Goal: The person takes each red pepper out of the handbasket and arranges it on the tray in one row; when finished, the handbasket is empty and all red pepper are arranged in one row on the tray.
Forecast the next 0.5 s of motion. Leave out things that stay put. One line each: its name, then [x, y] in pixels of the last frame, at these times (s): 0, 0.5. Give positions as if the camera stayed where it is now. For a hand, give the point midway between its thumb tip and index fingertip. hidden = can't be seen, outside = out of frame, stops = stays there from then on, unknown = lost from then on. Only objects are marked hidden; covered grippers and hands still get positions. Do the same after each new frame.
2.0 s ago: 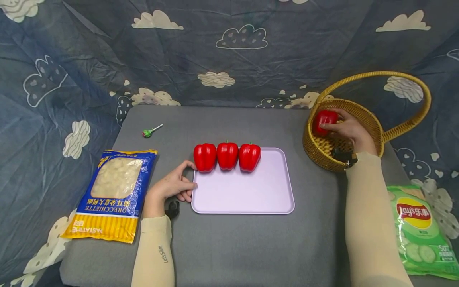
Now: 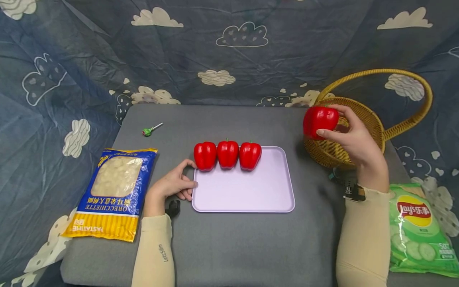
red bell pepper: [320, 122] [282, 144]
right hand: [328, 119] [291, 140]

